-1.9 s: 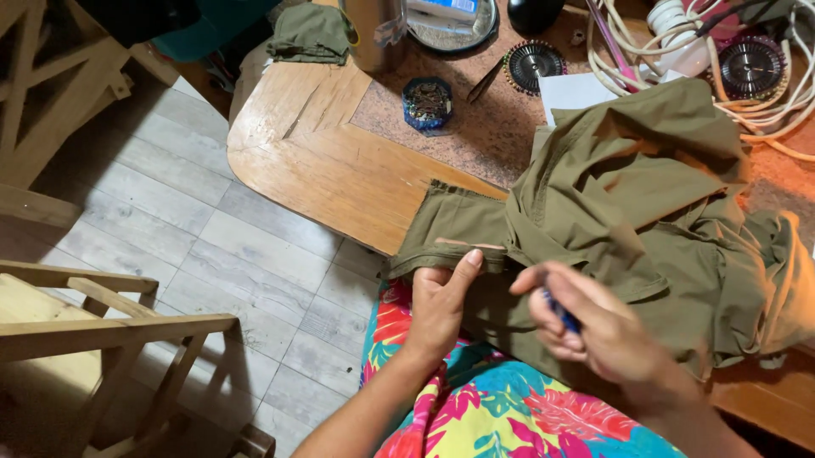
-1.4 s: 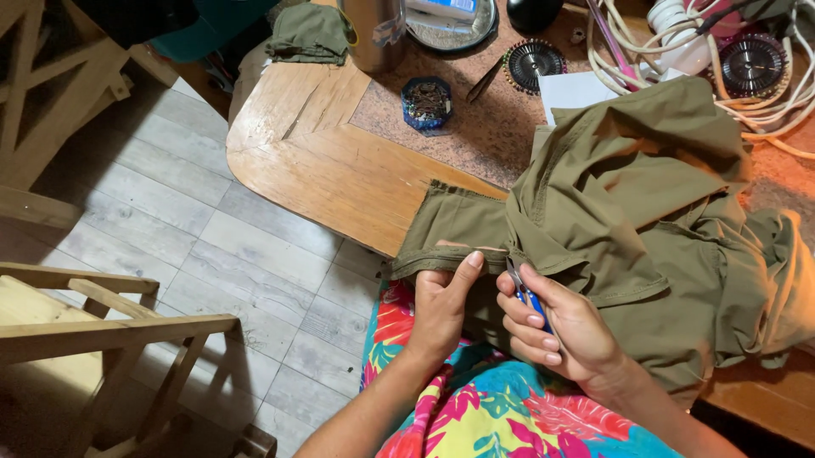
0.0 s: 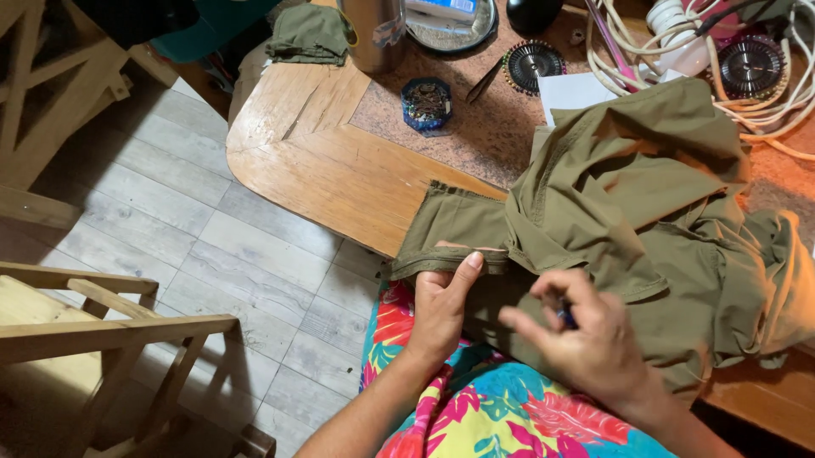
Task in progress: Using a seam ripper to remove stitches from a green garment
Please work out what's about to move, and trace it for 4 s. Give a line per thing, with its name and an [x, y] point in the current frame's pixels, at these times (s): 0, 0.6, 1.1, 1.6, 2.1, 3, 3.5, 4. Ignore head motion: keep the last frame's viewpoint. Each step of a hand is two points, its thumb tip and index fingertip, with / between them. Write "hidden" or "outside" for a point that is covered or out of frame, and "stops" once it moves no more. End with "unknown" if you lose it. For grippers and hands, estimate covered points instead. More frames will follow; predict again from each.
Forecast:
blue-handled thread snips: [565, 314] [609, 271] [612, 278] [532, 296] [532, 293] [634, 267] [579, 318] [544, 300]
left hand: [476, 255]/[478, 264] [459, 246]/[484, 245] [490, 249]/[501, 254] [486, 255]/[483, 258] [490, 258]/[492, 253] [468, 239]/[492, 239] [470, 253]/[469, 253] [471, 254]/[470, 255]
right hand: [507, 319]/[539, 292] [592, 260]/[590, 248] [583, 276]/[575, 256] [529, 266]/[509, 290] [530, 259]/[511, 282] [611, 256]/[611, 244] [569, 292]/[539, 304] [536, 271]/[529, 300]

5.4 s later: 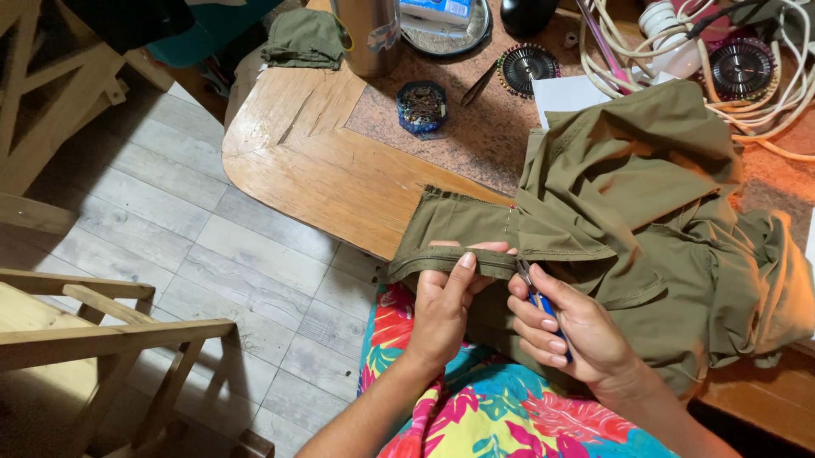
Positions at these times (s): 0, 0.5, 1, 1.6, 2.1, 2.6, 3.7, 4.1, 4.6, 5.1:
blue-handled thread snips: [540, 300] [540, 300] [574, 307] [662, 258] [654, 278] [532, 303] [525, 303] stops
left hand: [467, 257]/[465, 256] [472, 258]/[493, 256] [468, 254]/[500, 250] [472, 228]/[468, 258] [492, 265]/[483, 259] [491, 261]/[484, 258] [492, 262]/[481, 263] stops
right hand: [533, 269]/[521, 295] [530, 268]/[525, 297] [538, 306]/[548, 291] [644, 241]/[633, 225] [617, 279]/[621, 247] [524, 273]/[503, 293] [517, 274]/[500, 294] [519, 275]/[502, 294] stops

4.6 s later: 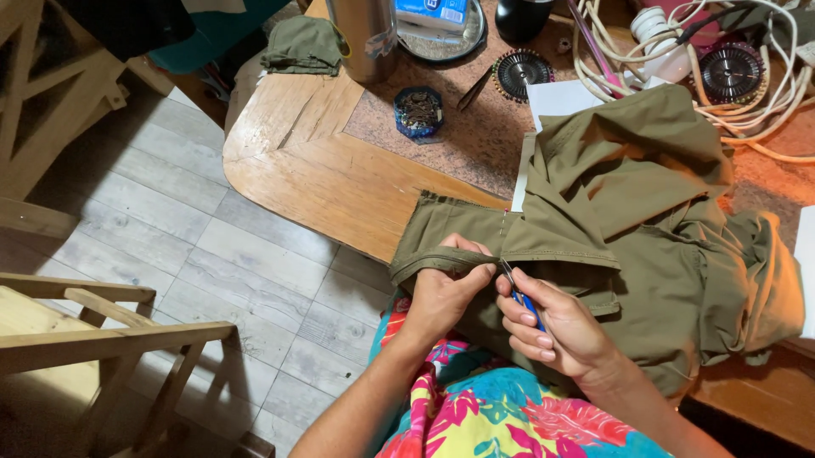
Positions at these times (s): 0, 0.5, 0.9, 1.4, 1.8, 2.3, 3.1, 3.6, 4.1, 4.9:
blue-handled thread snips: [523, 300] [524, 302] [600, 281] [622, 279] [588, 297] [541, 320] [539, 315] [626, 282] [634, 271] [554, 316]
left hand: [492, 263]/[482, 263] [493, 265]/[481, 265] [492, 264]/[479, 263] [491, 254]/[491, 261] [495, 263]/[494, 265] [498, 261]/[499, 262] [499, 264]/[499, 265] [496, 263]/[496, 266] [482, 252]/[479, 258] [496, 247]/[495, 253]
right hand: [515, 273]/[504, 293] [512, 273]/[506, 294] [549, 279]/[576, 243] [603, 272]/[605, 255] [630, 307]/[593, 285] [533, 281]/[517, 308] [533, 279]/[517, 302] [565, 277]/[595, 240] [617, 270]/[619, 247] [542, 274]/[519, 299]

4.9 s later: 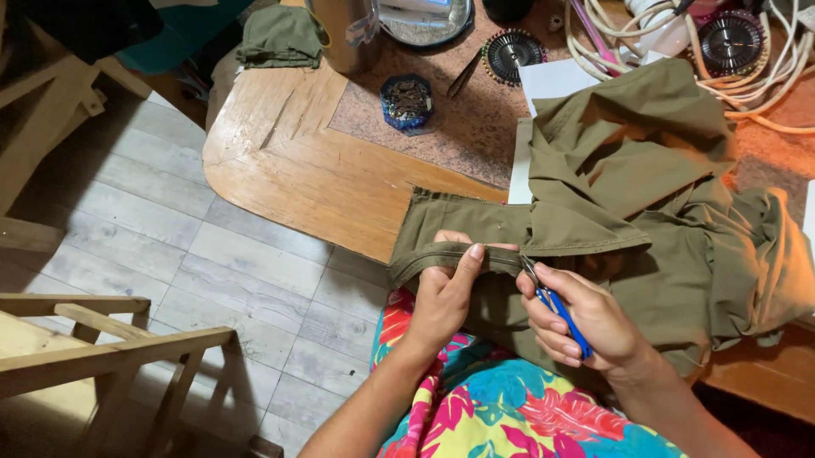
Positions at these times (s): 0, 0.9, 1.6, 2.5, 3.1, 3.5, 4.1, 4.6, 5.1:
blue-handled thread snips: [558, 308] [558, 306] [612, 270] [551, 309] [549, 301] [546, 299] [614, 254] [604, 261] [617, 306]
left hand: [494, 240]/[494, 245] [498, 240]/[495, 248] [510, 260]/[492, 254] [495, 246]/[501, 251] [500, 246]/[498, 252] [504, 250]/[502, 256] [499, 247]/[509, 252] [502, 248]/[508, 252] [492, 248]/[499, 256]
right hand: [543, 264]/[521, 292] [539, 265]/[524, 289] [586, 257]/[583, 233] [548, 276]/[518, 295] [537, 261]/[514, 287] [534, 261]/[515, 285] [568, 253]/[587, 218] [581, 253]/[582, 241] [582, 283]/[588, 277]

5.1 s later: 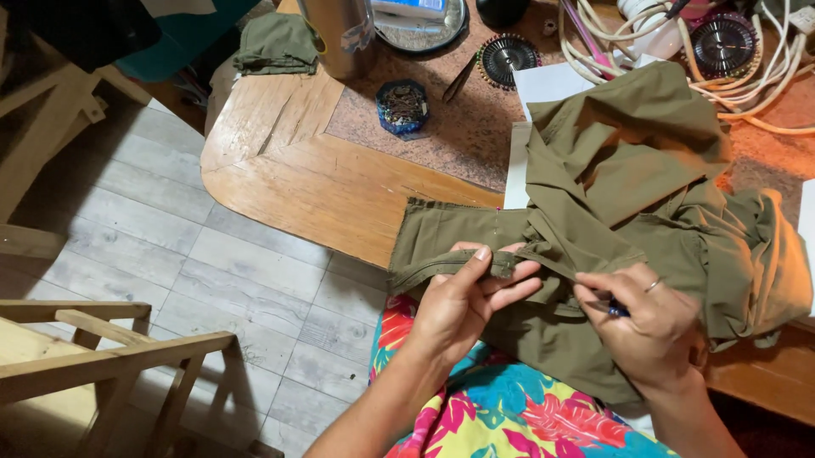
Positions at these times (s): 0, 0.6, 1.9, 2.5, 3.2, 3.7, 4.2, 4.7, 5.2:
blue-handled thread snips: [611, 307] [607, 300] [565, 316] [563, 317] [569, 318] [573, 322] [611, 292] [629, 293] [598, 327]
left hand: [486, 251]/[494, 259] [498, 257]/[506, 272] [496, 264]/[498, 269] [500, 266]/[501, 274] [506, 267]/[510, 270] [497, 263]/[502, 267] [489, 256]/[496, 261] [490, 257]/[503, 268] [493, 261]/[502, 263]
right hand: [577, 284]/[582, 278] [565, 301]/[580, 269] [542, 275]/[540, 300] [540, 275]/[540, 301] [543, 276]/[545, 300] [548, 277]/[548, 306] [569, 274]/[580, 270] [593, 273]/[603, 273] [593, 294]/[556, 305]

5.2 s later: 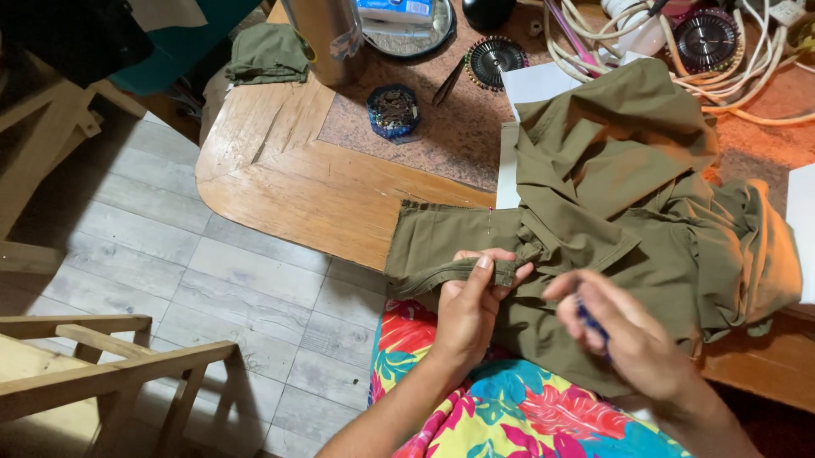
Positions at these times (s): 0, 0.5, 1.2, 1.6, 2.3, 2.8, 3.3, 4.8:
blue-handled thread snips: [591, 321] [563, 316] [563, 315] [562, 313] [562, 315] [561, 315] [559, 317] [581, 262]
right hand: [584, 289]/[549, 300] [536, 276]/[534, 304] [534, 273]/[535, 301] [532, 273]/[533, 299] [531, 274]/[533, 300] [531, 277]/[534, 302] [530, 279]/[533, 305] [541, 276]/[565, 242]

